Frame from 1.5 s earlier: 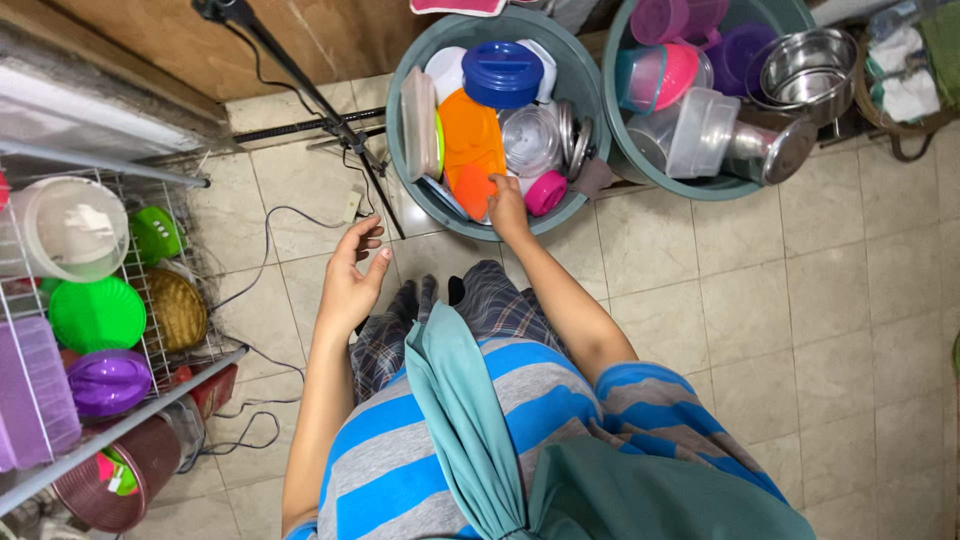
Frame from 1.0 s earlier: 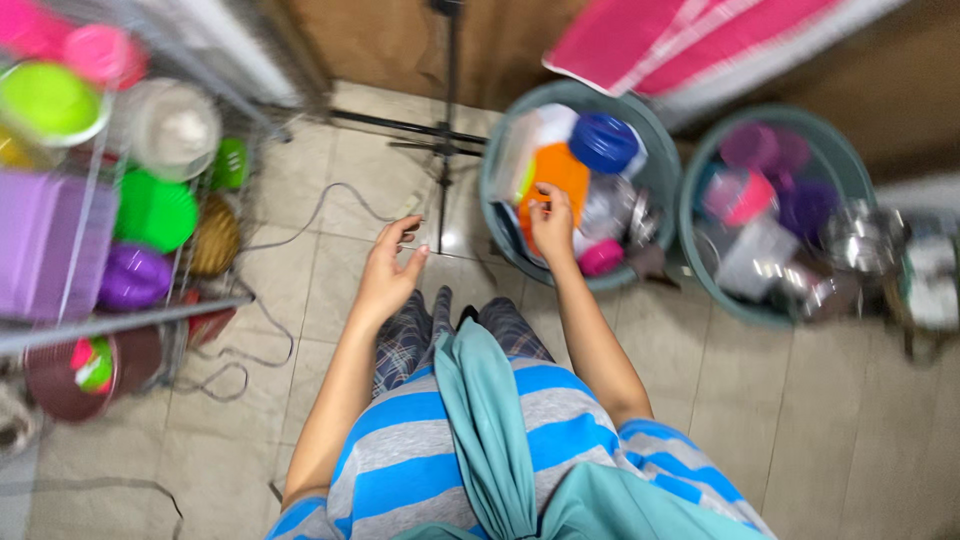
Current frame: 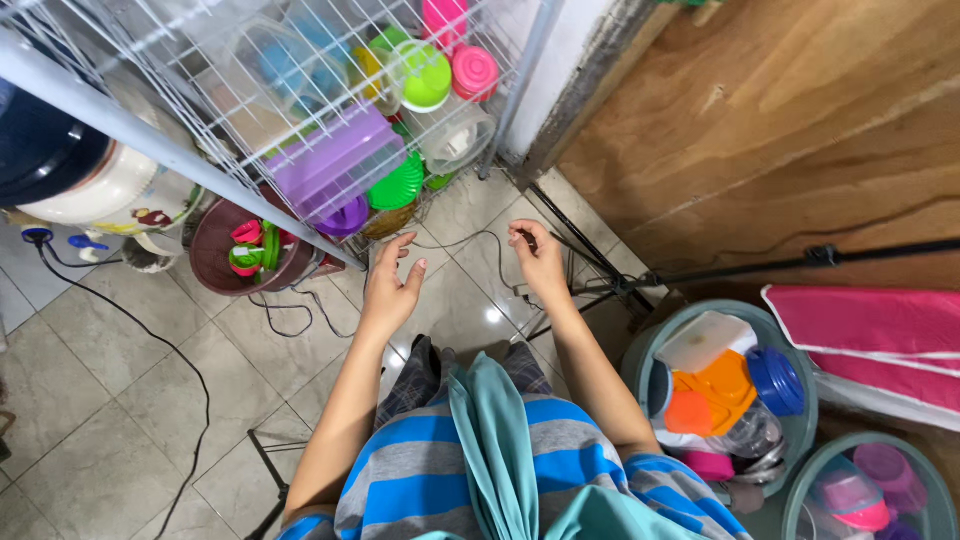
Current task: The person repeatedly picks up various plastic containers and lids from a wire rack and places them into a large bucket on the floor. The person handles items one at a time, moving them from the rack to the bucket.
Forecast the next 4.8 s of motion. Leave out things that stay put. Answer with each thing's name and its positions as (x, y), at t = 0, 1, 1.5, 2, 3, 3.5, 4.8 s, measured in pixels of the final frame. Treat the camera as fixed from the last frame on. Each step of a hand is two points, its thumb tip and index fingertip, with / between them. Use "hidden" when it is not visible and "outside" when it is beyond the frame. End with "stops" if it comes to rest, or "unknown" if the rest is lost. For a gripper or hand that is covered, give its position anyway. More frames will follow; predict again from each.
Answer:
yellow round plastic lid: (367, 72) (367, 72) (386, 56) (455, 143) (637, 334) (745, 470) (716, 445)
clear round plastic lid: hidden hidden hidden (444, 136) (631, 316) (729, 414) (684, 350)
left hand: (425, 263)/(413, 232) (364, 245)/(349, 222) (364, 229)/(350, 209) (391, 227)/(383, 201) (588, 329)/(597, 328) (698, 399)/(703, 398) (680, 335)/(673, 308)
right hand: (515, 236)/(512, 226) (392, 101)/(379, 85) (387, 95)/(383, 76) (460, 176)/(467, 160) (638, 361)/(644, 346) (743, 480)/(787, 487) (720, 448)/(745, 453)

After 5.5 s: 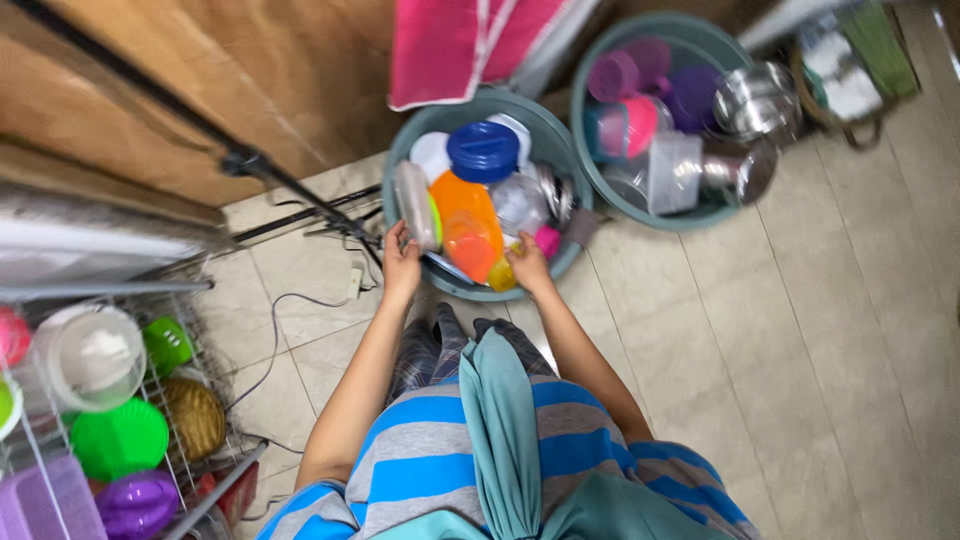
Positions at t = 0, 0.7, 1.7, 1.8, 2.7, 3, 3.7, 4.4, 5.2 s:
yellow round plastic lid: (502, 273) (529, 310) stops
purple rectangular plastic container: (48, 503) (48, 503) (48, 503) (48, 503) (34, 524) (39, 507) (178, 477) (428, 321) (598, 234)
left hand: (415, 237)/(403, 215) (345, 389)/(290, 375) outside outside outside outside outside (426, 352)/(402, 325) (573, 271)/(542, 233)
right hand: (504, 246)/(517, 225) (418, 307)/(400, 279) (147, 487)/(139, 480) (123, 497)/(118, 493) (34, 525)/(33, 514) (66, 482)/(55, 478) (227, 441)/(211, 441) (484, 313)/(466, 304) (640, 301)/(648, 266)

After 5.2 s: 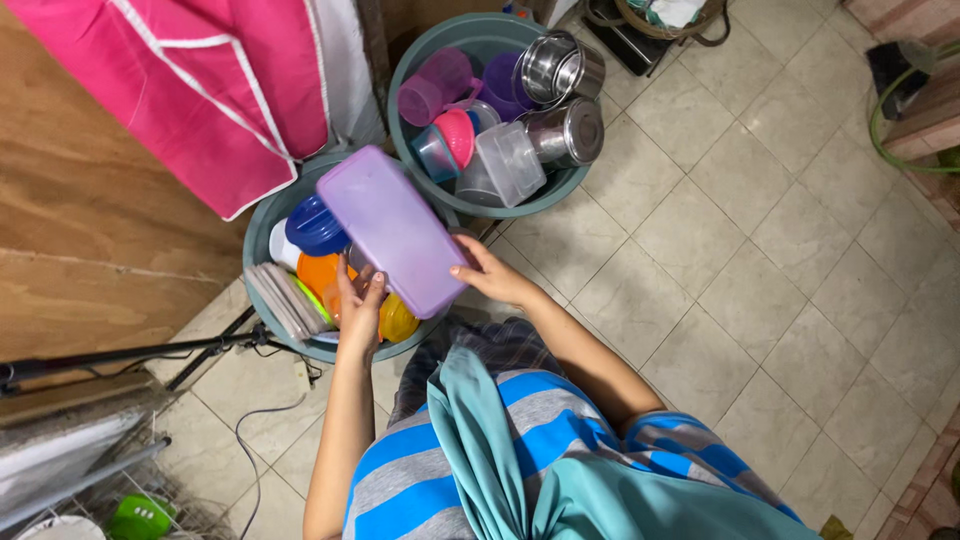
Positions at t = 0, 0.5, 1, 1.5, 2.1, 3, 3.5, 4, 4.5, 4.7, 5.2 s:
purple rectangular plastic container: (393, 231) (468, 141) (502, 90) (491, 78) stops
left hand: (378, 275)/(341, 254) (370, 262)/(342, 241) (398, 199)/(367, 187) (347, 252)/(305, 258) (266, 508)/outside outside outside outside outside outside outside/(215, 505)
right hand: (453, 272)/(453, 237) (493, 161)/(484, 169) (505, 103)/(511, 103) (385, 152)/(373, 139) (257, 377)/(233, 370) outside outside outside outside outside (288, 523)/(284, 529)

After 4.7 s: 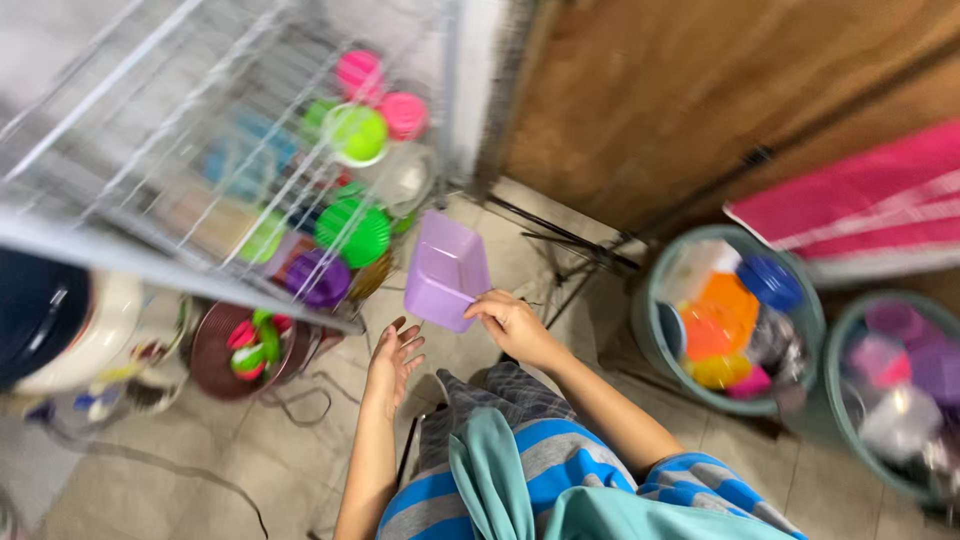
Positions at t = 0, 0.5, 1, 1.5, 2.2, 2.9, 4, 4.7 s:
purple rectangular plastic container: (447, 272) (638, 317) (824, 387) (921, 446) outside outside stops
left hand: (389, 326)/(404, 318) (588, 301)/(618, 316) (830, 432)/(801, 378) (914, 503)/(925, 430) (952, 405)/(957, 352) (949, 380)/(937, 328) (927, 376)/(910, 332) (663, 416)/(630, 393)
right hand: (483, 318)/(471, 317) (668, 394)/(670, 394) (884, 498)/(892, 469) (902, 515)/(921, 498) outside outside outside (723, 343)/(718, 328)

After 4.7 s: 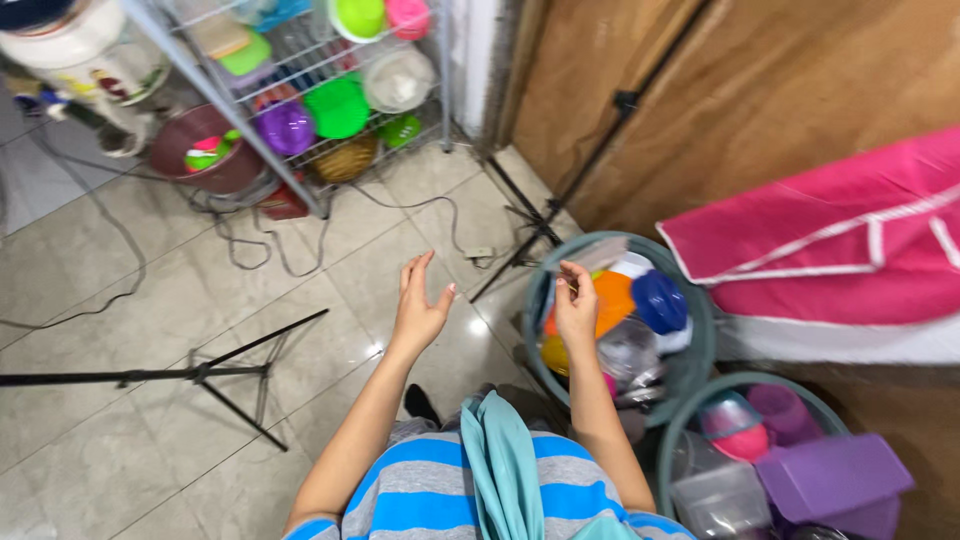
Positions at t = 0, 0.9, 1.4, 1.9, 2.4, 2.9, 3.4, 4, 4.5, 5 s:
clear divided plastic container: hidden outside outside (297, 7) (321, 57) (399, 139) (521, 213) (655, 492) outside (824, 523)
left hand: (451, 288)/(430, 251) (247, 170)/(215, 150) (242, 127)/(216, 114) (241, 134)/(217, 122) (249, 111)/(228, 93) (309, 131)/(304, 106) (424, 182)/(437, 159) (567, 364)/(587, 348) (618, 406)/(639, 393) (696, 396)/(713, 383)
right hand: (560, 279)/(563, 264) (367, 141)/(360, 134) (311, 56)/(311, 51) (280, 21)/(282, 18) (353, 58)/(369, 50) (423, 155)/(439, 145) (513, 251)/(525, 244) (609, 527)/(624, 539) outside (739, 518)/(750, 530)

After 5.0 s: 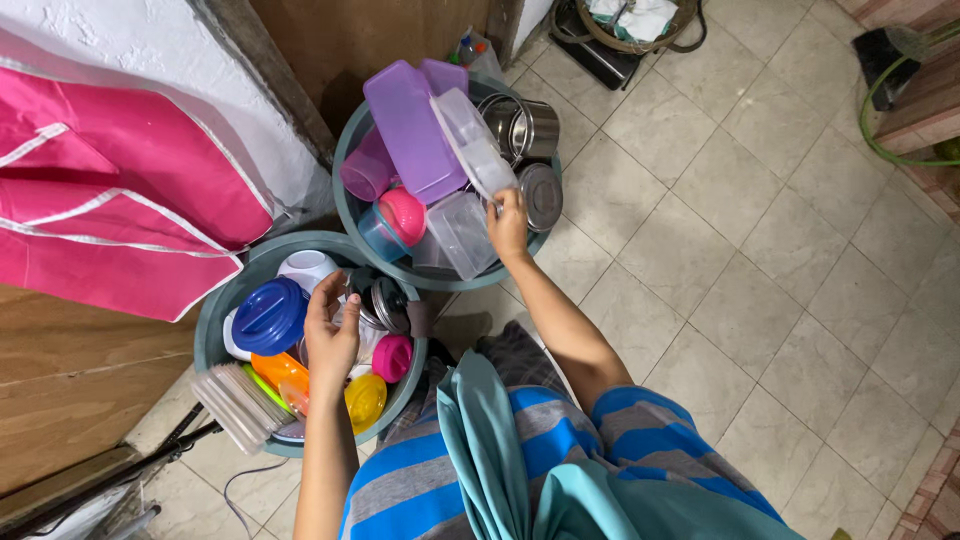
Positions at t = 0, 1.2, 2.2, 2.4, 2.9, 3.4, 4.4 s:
clear divided plastic container: (473, 144) (425, 175) stops
left hand: (356, 298)/(343, 275) (286, 423)/(252, 424) outside outside outside outside outside
right hand: (491, 204)/(498, 197) (346, 256)/(341, 251) outside outside outside outside outside

